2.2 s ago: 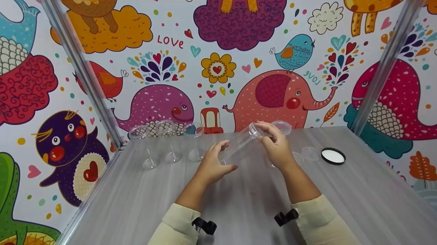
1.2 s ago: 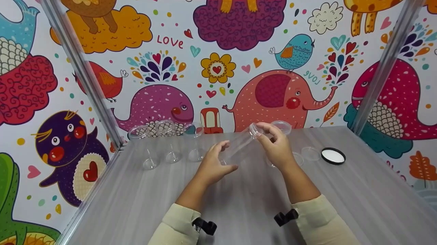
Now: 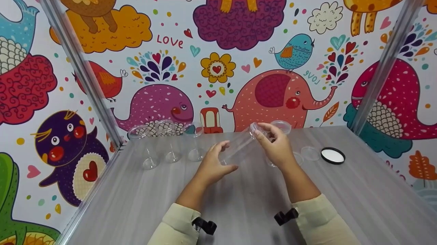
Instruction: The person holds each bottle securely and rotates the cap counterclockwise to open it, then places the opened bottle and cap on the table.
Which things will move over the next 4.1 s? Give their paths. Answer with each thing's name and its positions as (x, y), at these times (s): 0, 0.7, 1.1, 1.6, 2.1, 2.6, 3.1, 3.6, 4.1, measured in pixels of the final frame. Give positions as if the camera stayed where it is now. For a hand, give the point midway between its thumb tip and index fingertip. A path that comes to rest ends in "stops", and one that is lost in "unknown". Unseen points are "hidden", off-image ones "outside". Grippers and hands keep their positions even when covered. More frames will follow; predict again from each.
tall clear plastic bottle: (238, 146) (232, 141) (229, 140) (224, 139) stops
clear plastic screw cap: (256, 131) (265, 128) (275, 133) (306, 140) (322, 145) (328, 164) (327, 166) (328, 166) hidden
left hand: (233, 157) (229, 154) (225, 153) (221, 152) (220, 150) (217, 151) stops
right hand: (256, 132) (265, 128) (277, 132) (306, 136) (325, 146) (329, 164) (329, 169) (329, 167) (319, 146)

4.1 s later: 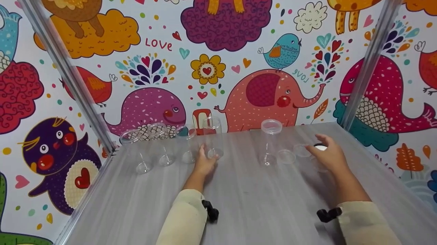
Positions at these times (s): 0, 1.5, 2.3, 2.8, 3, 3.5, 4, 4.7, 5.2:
shorter clear plastic bottle: (269, 146) (266, 147) (236, 150) (224, 148) (224, 148) (224, 150) (223, 149) (227, 151) (227, 151)
clear plastic screw cap: (271, 126) (268, 127) (243, 128) (231, 130) (232, 131) (231, 133) (231, 133) (237, 137) (235, 138)
left hand: (210, 152) (209, 156) (219, 158) (224, 155) (224, 154) (225, 155) (225, 156) stops
right hand: (310, 143) (270, 130) (245, 132) (233, 134) (233, 135) (232, 137) (232, 137) (231, 139) (232, 141)

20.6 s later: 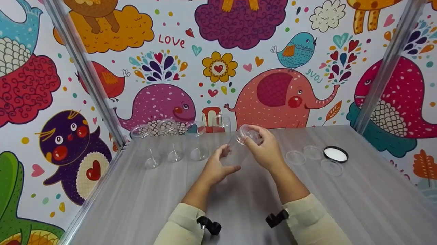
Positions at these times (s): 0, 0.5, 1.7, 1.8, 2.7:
shorter clear plastic bottle: (236, 150) (235, 147) (247, 141) (247, 141) (248, 137)
clear plastic screw cap: (250, 133) (264, 134) (312, 169) stops
left hand: (235, 158) (235, 156) (245, 147) stops
right hand: (245, 135) (262, 135) (311, 169) (312, 170) (310, 173)

